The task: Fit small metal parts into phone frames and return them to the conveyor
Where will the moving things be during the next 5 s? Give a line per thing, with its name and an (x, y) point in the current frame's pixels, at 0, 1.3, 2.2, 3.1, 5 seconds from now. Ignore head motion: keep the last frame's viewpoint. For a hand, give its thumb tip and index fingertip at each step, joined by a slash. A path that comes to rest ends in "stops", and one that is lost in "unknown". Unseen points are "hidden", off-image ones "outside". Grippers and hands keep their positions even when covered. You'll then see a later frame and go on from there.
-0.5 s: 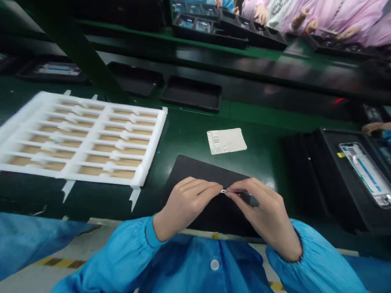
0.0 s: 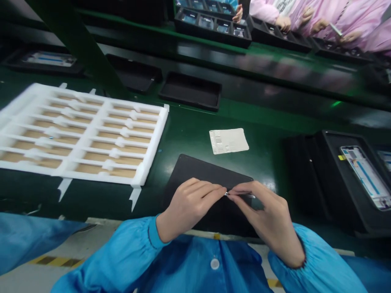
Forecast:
silver-edged phone frame: (224, 194) (226, 194) (225, 193) (229, 193) (100, 153)
phone frame with blue strips and yellow tab: (367, 177) (367, 177) (367, 177) (367, 177) (362, 158)
left hand: (217, 194)/(225, 192) (219, 195)/(227, 192) (219, 196)/(226, 194) (218, 191)/(227, 189) (263, 225)/(272, 221)
right hand: (233, 194)/(232, 192) (236, 199)/(230, 197) (236, 205)/(222, 197) (246, 199)/(246, 189) (382, 180)/(376, 186)

